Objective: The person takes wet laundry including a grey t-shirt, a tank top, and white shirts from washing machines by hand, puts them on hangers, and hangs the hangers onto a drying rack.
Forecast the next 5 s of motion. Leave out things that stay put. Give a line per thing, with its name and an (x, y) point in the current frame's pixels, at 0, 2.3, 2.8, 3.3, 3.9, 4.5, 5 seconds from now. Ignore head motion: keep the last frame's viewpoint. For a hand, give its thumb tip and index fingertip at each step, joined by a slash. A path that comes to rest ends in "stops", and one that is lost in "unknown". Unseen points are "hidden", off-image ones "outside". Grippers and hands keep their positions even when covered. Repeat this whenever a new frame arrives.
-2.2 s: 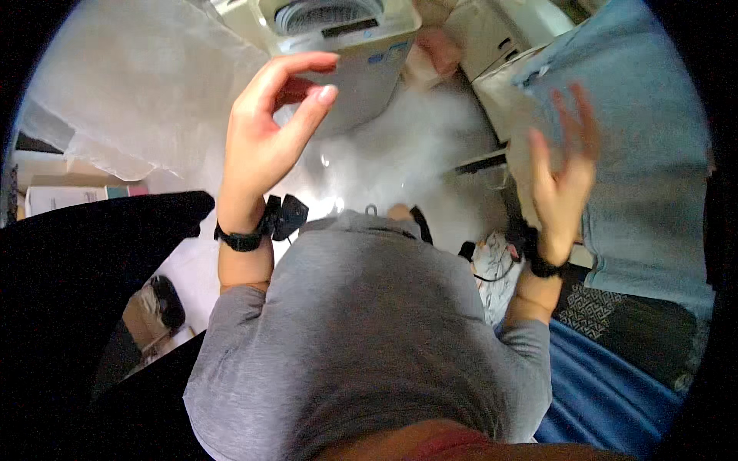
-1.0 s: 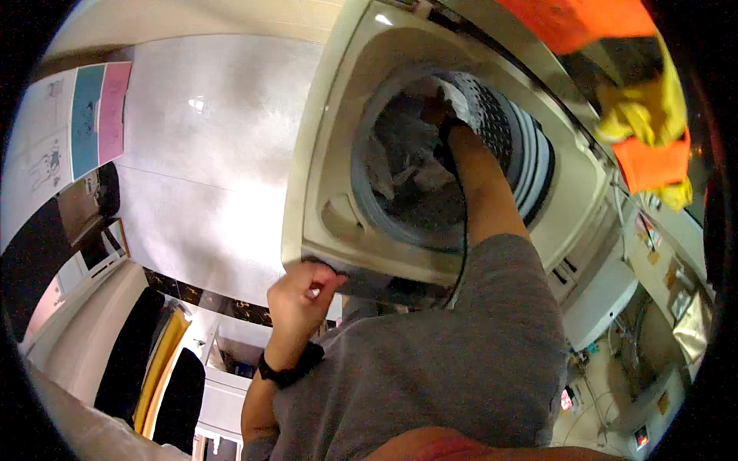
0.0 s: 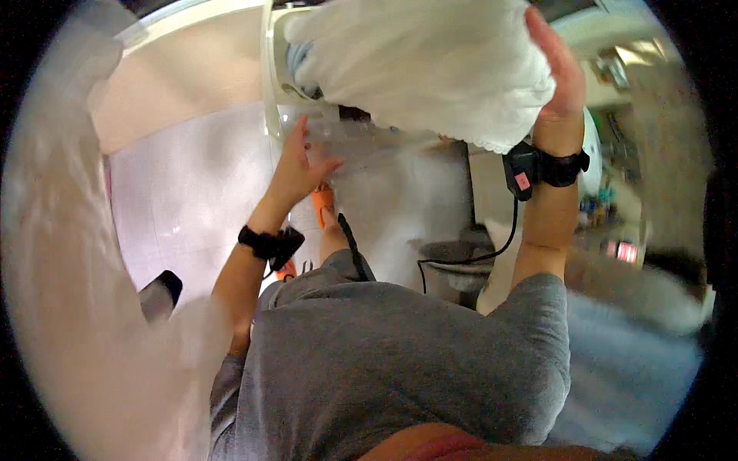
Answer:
white long-sleeved buttoned blouse: (427, 69) (343, 391) (282, 359) (324, 338) (327, 260) (354, 199) (357, 243)
metal hanger: hidden hidden hidden hidden (389, 367) (384, 389) (404, 372)
left hand: (339, 163)/(315, 125) (361, 424)/(380, 421) (323, 395)/(335, 390) (353, 352)/(357, 336) (402, 240)/(386, 223) (344, 295)/(349, 298) (351, 336)/(352, 324)

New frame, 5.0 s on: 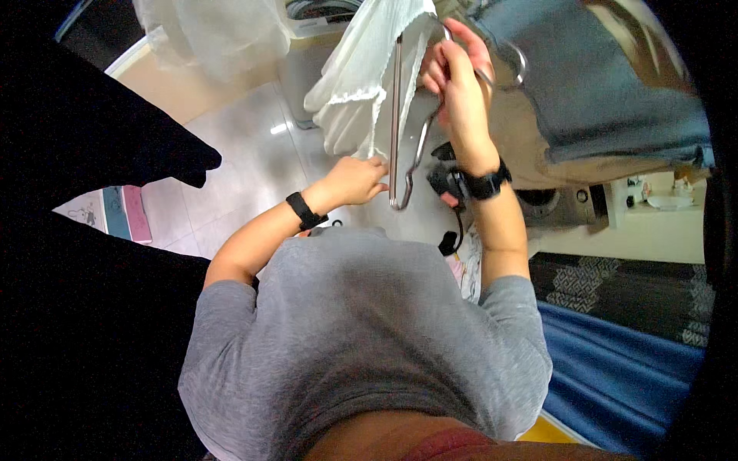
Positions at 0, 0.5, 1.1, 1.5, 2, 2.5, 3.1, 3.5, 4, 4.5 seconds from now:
white long-sleeved buttoned blouse: (357, 83) (368, 101) (370, 178) (400, 144) (486, 187) (656, 73) (578, 45) (570, 139) stops
metal hanger: (415, 109) (384, 100) (427, 120) (500, 84) (578, 140) hidden hidden hidden hidden hidden
left hand: (381, 185)/(378, 174) (392, 197)/(375, 193) (356, 71)/(349, 51) outside (473, 47)/outside (388, 192)/(389, 159) (405, 173)/(393, 133) (418, 147)/(419, 111) (413, 163)/(434, 151) (323, 74)/(322, 48)
right hand: (444, 41)/(442, 23) (385, 33)/(392, 22) (431, 106)/(410, 76) (596, 210)/(599, 131) (624, 277)/(650, 252) unknown

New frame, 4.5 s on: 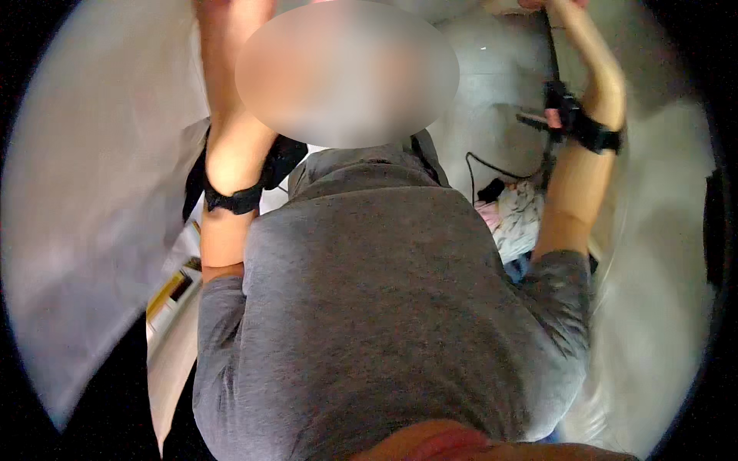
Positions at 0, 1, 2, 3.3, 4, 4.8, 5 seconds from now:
white tank top: hidden outside hidden (331, 149) (272, 184) (256, 129) (295, 121)
left hand: outside outside outside (200, 153)/(209, 146) (167, 178)/(194, 149) (193, 108)/(211, 91) (248, 116)/(243, 101)

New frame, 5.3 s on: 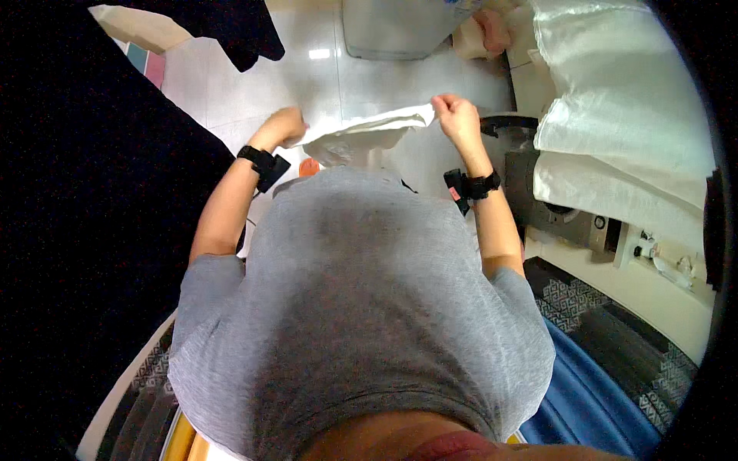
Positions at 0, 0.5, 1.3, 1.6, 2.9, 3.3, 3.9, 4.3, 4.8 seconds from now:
white tank top: (363, 133) (363, 100) (403, 158) (506, 157) outside (567, 1) (419, 17) (416, 44) (427, 55)
left hand: (307, 123)/(297, 121) (280, 53)/(295, 53) (128, 139)/(127, 19) unknown
right hand: (436, 97)/(438, 101) (467, 85)/(460, 78) (574, 307)/(603, 240) unknown

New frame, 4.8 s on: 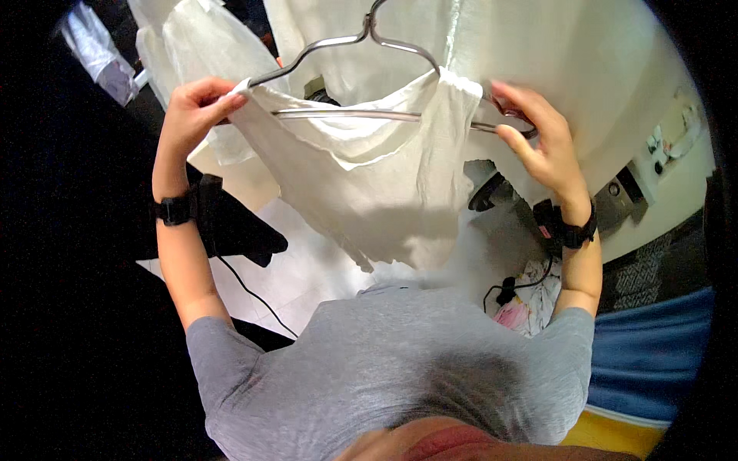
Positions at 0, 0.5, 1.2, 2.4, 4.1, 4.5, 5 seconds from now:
white tank top: (375, 179) (360, 187) (453, 57) (622, 210) stops
white shirt with black label: hidden hidden hidden hidden (366, 172) (379, 194) (360, 123)
metal hanger: (369, 81) (338, 89) hidden hidden hidden hidden hidden
left hand: (240, 98)/(238, 94) (219, 102)/(216, 104) (407, 259)/(413, 230) (391, 244)/(372, 198) (345, 147)/(313, 138) (347, 150)/(322, 141) (341, 147)/(320, 136)
right hand: (502, 116)/(495, 84) (513, 139)/(500, 112) unknown

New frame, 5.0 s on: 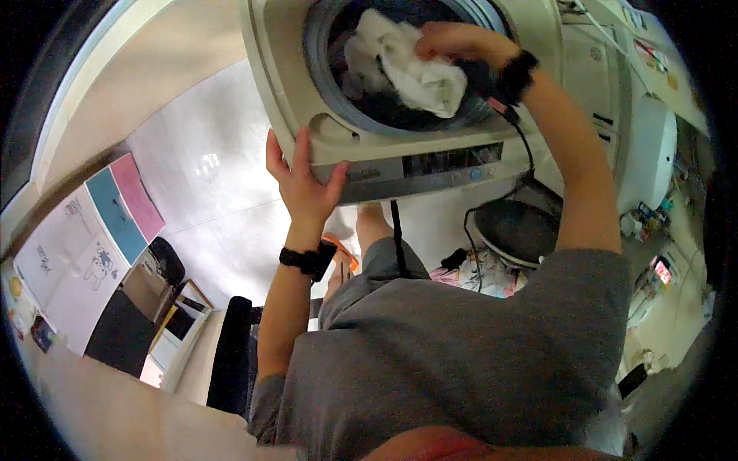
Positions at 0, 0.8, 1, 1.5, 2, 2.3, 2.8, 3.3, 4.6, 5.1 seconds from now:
white shirt with black label: (404, 67) (408, 404) (391, 413) (410, 394) (433, 434) (440, 416) (456, 417) (477, 400) (364, 407) (321, 402)
left hand: (342, 162)/(305, 128) (369, 385)/(376, 402) (364, 407)/(367, 422) (408, 393)/(419, 386) (445, 433)/(450, 437) (448, 391)/(462, 395) (475, 419)/(478, 415) (516, 398)/(523, 389) (365, 412)/(369, 408) (319, 405)/(323, 402)
right hand: (424, 56)/(424, 56) (436, 420)/(437, 417) (412, 424)/(413, 416) (400, 399)/(409, 391) (441, 433)/(452, 432) (448, 433)/(454, 431) (462, 422)/(468, 418) (490, 413)/(498, 409) outside unknown

